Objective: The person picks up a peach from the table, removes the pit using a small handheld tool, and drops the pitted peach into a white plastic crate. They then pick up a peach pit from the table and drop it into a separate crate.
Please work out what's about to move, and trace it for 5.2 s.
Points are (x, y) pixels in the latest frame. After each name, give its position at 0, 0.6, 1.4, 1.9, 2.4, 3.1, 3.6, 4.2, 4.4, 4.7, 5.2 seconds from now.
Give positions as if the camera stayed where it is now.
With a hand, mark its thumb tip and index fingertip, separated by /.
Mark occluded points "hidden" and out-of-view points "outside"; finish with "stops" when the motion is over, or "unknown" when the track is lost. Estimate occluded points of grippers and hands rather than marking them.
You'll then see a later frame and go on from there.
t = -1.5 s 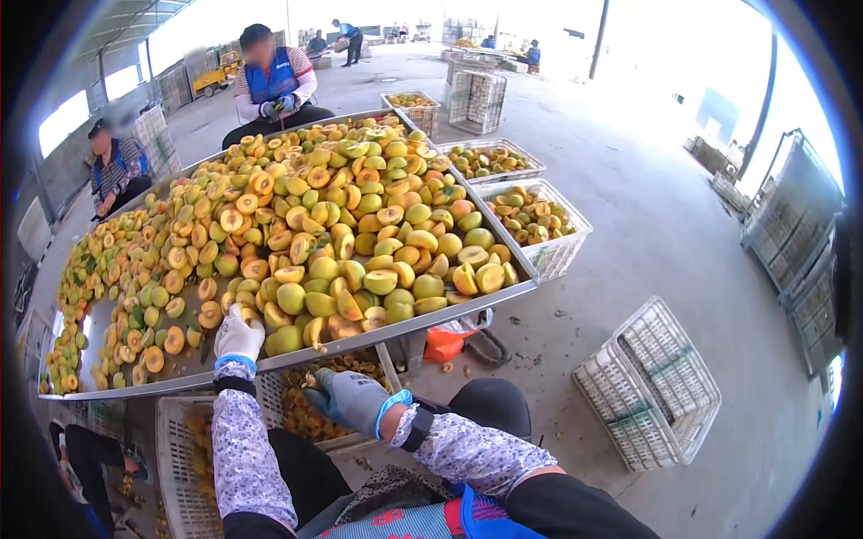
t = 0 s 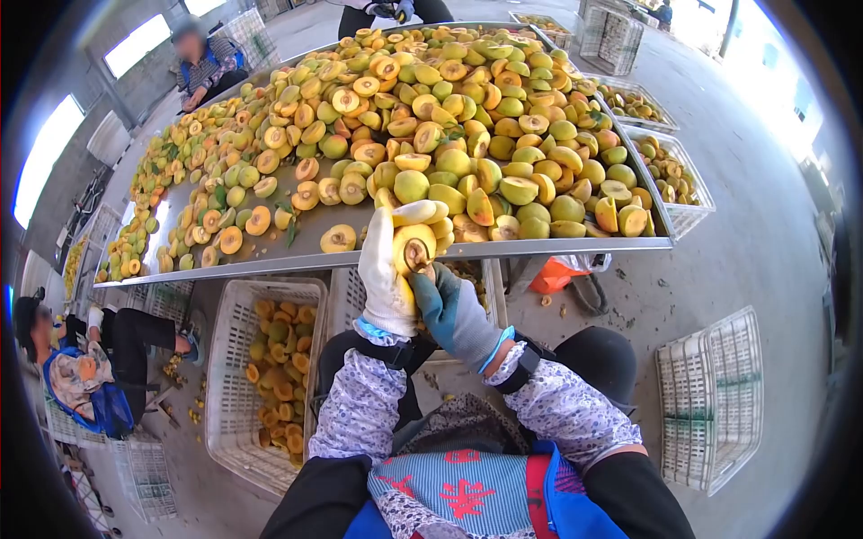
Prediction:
small metal pitting tool: (423, 267) (428, 267) (419, 278) (413, 284) (418, 239) (411, 271) (411, 268) (401, 285) (393, 293) (434, 287) hidden
yellow peach half: (414, 248) (425, 245) (288, 261) hidden hidden hidden hidden hidden hidden hidden hidden
yellow peach half: (338, 239) (338, 239) (338, 239) (346, 225) (400, 236) (399, 259) (409, 251) (403, 274) (382, 251) (290, 277) hidden
left hand: (376, 215)/(420, 207) (388, 210)/(426, 194) (260, 227)/(287, 214) (358, 231)/(344, 212) (366, 206)/(394, 196) (360, 214)/(413, 228) (381, 214)/(414, 202) (396, 227)/(433, 238) (345, 209)/(381, 198) (266, 242)/(280, 231) (417, 215)/(387, 197)
right hand: (413, 276)/(410, 283) (421, 271)/(411, 299) (420, 311)/(437, 313) (408, 295)/(421, 291) (411, 256)/(405, 263) (403, 286)/(403, 290) (416, 270)/(412, 318) (407, 291)/(421, 337) (407, 301)/(420, 340) (433, 298)/(445, 300) (429, 303)/(447, 304)

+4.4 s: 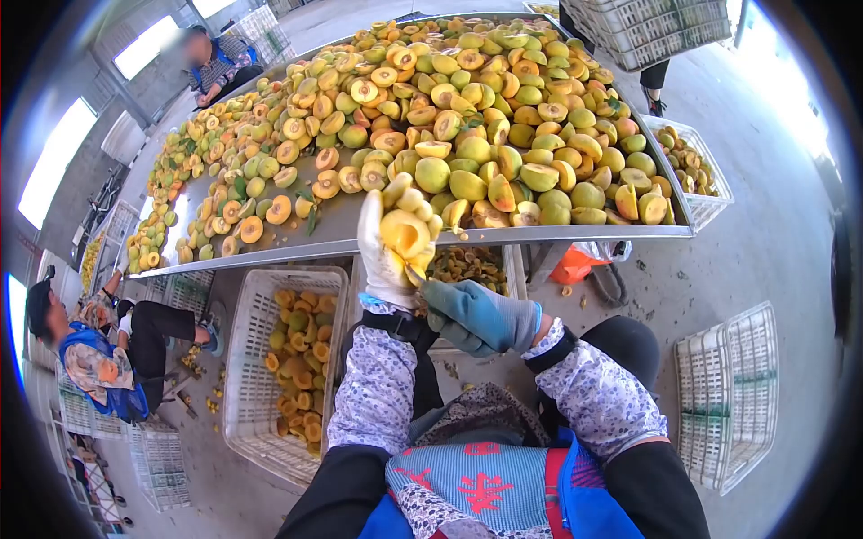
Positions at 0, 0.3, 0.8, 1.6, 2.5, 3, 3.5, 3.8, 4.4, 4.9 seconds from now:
small metal pitting tool: (415, 276) (456, 272) hidden hidden (461, 202) (430, 229) (422, 236) (419, 243) (422, 258) (416, 252)
yellow peach half: (405, 234) (312, 261) hidden hidden hidden hidden hidden hidden hidden hidden
pale yellow peach half: hidden hidden hidden (390, 167) (427, 219) (397, 209) (406, 223) (410, 228) (426, 240) (419, 240)
left hand: (367, 193)/(403, 182) (287, 228)/(301, 217) (438, 201)/(408, 183) (403, 164)/(371, 155) (407, 197)/(430, 181) (381, 204)/(391, 178) (372, 196)/(401, 185) (375, 198)/(410, 192) (415, 193)/(448, 222) (389, 189)/(419, 205)
right hand: (429, 285)/(442, 324) (455, 283)/(466, 285) (451, 287)/(469, 289) (449, 290)/(461, 281) (441, 214)/(438, 218) (428, 247)/(437, 246) (420, 251)/(430, 252) (415, 257)/(423, 265) (422, 259)/(430, 305) (421, 268)/(434, 317)

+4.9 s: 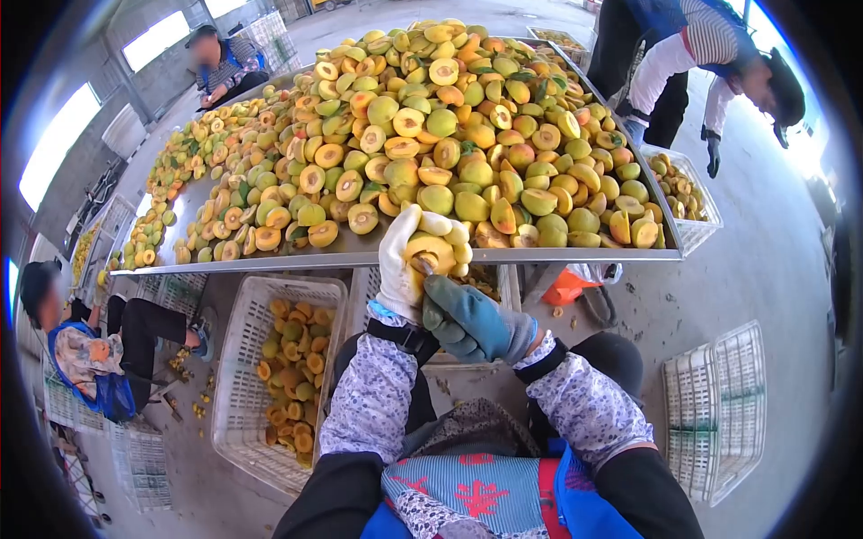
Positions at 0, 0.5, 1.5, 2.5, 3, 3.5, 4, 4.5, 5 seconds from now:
small metal pitting tool: (426, 267) (458, 284) hidden (364, 264) (350, 255) (348, 251) (347, 247) (348, 243) (342, 232)
pale yellow peach half: (429, 256) (269, 308) hidden hidden hidden hidden hidden hidden hidden
left hand: (403, 206)/(431, 223) (246, 279)/(270, 275) (299, 207)/(274, 210) (259, 197)/(231, 208) (262, 193)/(240, 199) stops
right hand: (431, 282)/(440, 329) (460, 297)/(472, 291) (448, 301)/(458, 292) (370, 271)/(357, 249) (355, 261)/(340, 240) (351, 262)/(342, 235) (348, 257)/(342, 232) (346, 254)/(341, 232) (343, 230)/(338, 208)

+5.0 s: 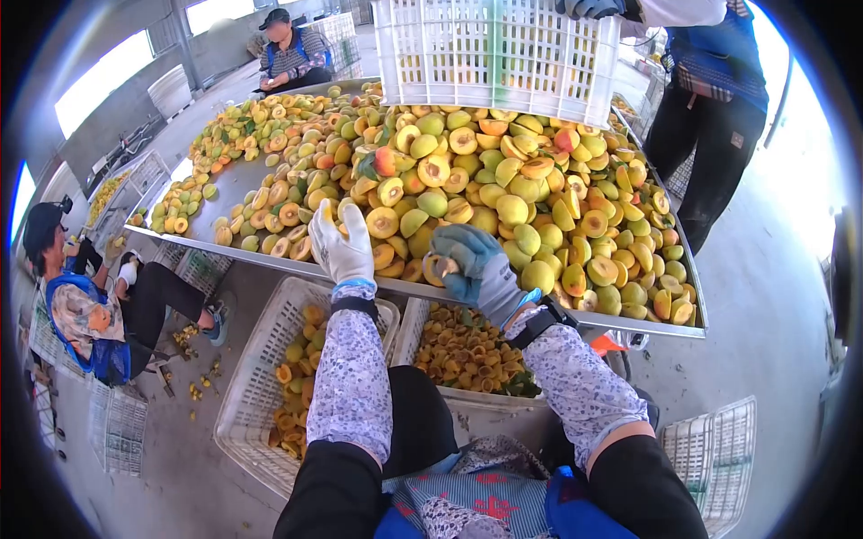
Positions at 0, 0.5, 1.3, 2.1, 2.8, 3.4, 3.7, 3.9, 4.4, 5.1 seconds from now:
small metal pitting tool: (440, 267) (597, 220) (607, 286) (573, 283) (526, 312) (516, 320) (523, 318) (515, 326) (521, 327) (519, 342)
orange-yellow peach half: hidden hidden hidden (527, 282) (529, 302) (522, 309) (529, 309) (522, 314) (528, 316) (535, 325)
left hand: (353, 208)/(323, 202) (438, 244)/(405, 217) (556, 181)/(544, 154) (538, 273)/(536, 250) (504, 272)/(531, 268) (499, 275)/(530, 280) (504, 282)/(534, 283) (500, 282)/(526, 284) (507, 287)/(534, 289) (533, 284)/(549, 312)
right hand: (440, 265)/(441, 243) (595, 196)/(574, 191) (594, 291)/(584, 291) (563, 304)/(552, 296) (521, 329)/(527, 325) (514, 339)/(517, 330) (515, 336)/(514, 330) (514, 343)/(518, 336) (515, 344)/(520, 338) (511, 355)/(506, 363)

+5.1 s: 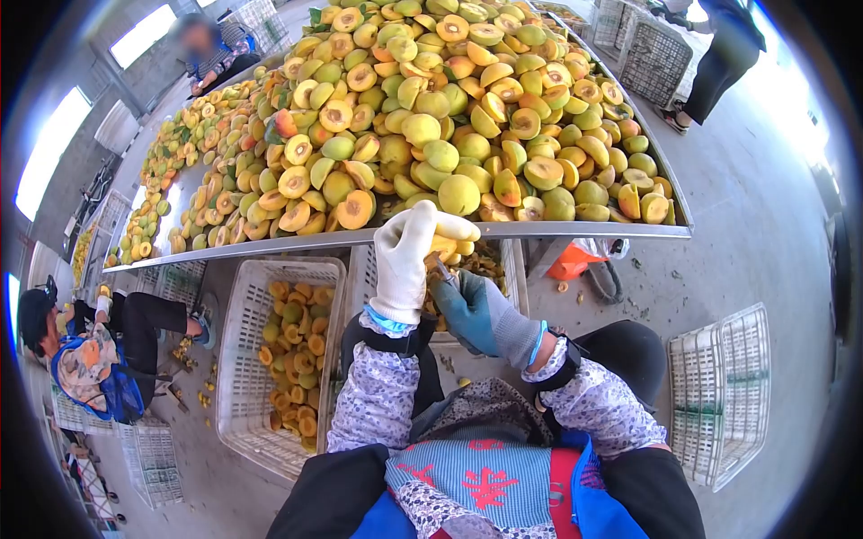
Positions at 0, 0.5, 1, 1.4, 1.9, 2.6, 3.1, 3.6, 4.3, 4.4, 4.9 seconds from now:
small metal pitting tool: (442, 271) (443, 275) (441, 272) (439, 269) (440, 224) (430, 255) (422, 272) (434, 257) (450, 236) (454, 211) (452, 213)
orange-yellow peach half: (441, 248) (446, 251) (329, 252) hidden hidden hidden hidden hidden hidden hidden hidden
orange-yellow peach half: (356, 209) (356, 209) (356, 209) (354, 205) (411, 209) (419, 243) (420, 251) (302, 261) hidden hidden hidden
pale yellow peach half: hidden hidden hidden hidden hidden hidden hidden hidden (364, 210) (411, 225) (428, 197)
left hand: (423, 201)/(459, 229) (443, 209)/(469, 240) (286, 225)/(319, 216) (358, 205)/(324, 198) (409, 206)/(389, 173) (376, 201)/(414, 190) (397, 196)/(440, 208) (270, 223)/(300, 214) (379, 228)/(351, 171) (423, 249)/(412, 174) (398, 168)/(435, 159)
right hand: (433, 287)/(435, 298) (438, 285)/(450, 299) (457, 290)/(471, 285) (439, 283)/(452, 277) (439, 249)/(447, 242) (426, 273)/(437, 267) (419, 289)/(423, 315) (464, 286)/(476, 281) (435, 251)/(441, 251) (440, 231)/(440, 246) (451, 233)/(457, 237)

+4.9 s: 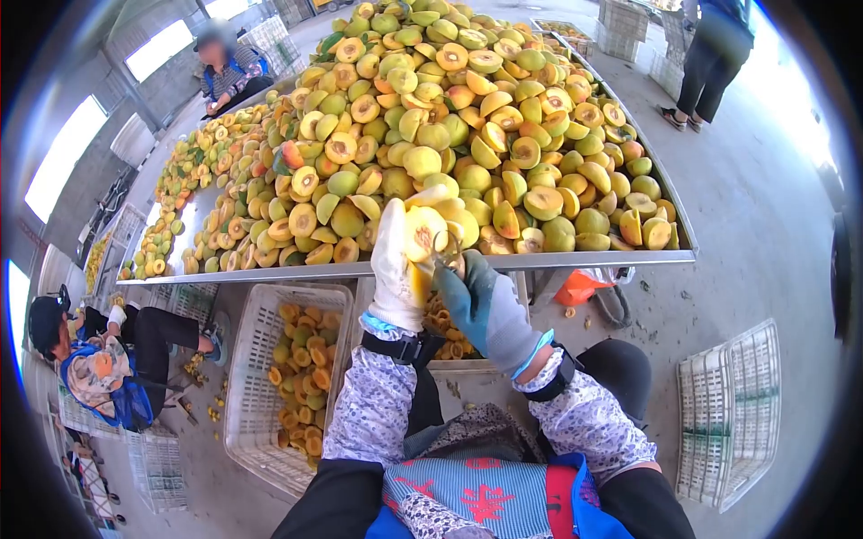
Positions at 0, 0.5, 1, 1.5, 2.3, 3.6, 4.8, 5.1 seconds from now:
small metal pitting tool: (446, 251) (435, 273) (437, 288) (423, 292) hidden (483, 232) hidden hidden
pale yellow peach half: (423, 234) (425, 257) (426, 271) (428, 277) (283, 318) hidden hidden hidden
orange-yellow peach half: hidden hidden hidden hidden hidden (394, 156) (426, 250) (437, 235)
left hand: (393, 208)/(431, 195) (391, 226)/(439, 221) (398, 220)/(442, 226) (418, 230)/(451, 236) (258, 289)/(278, 278) (395, 167)/(385, 138) outside/(622, 508) (422, 250)/(380, 194)
right hand: (444, 271)/(452, 273) (427, 292)/(437, 283) (429, 298)/(432, 304) (427, 299)/(433, 342) (451, 313)/(465, 311) (472, 244)/(464, 249) (451, 226)/(416, 242) (473, 221)/(427, 236)

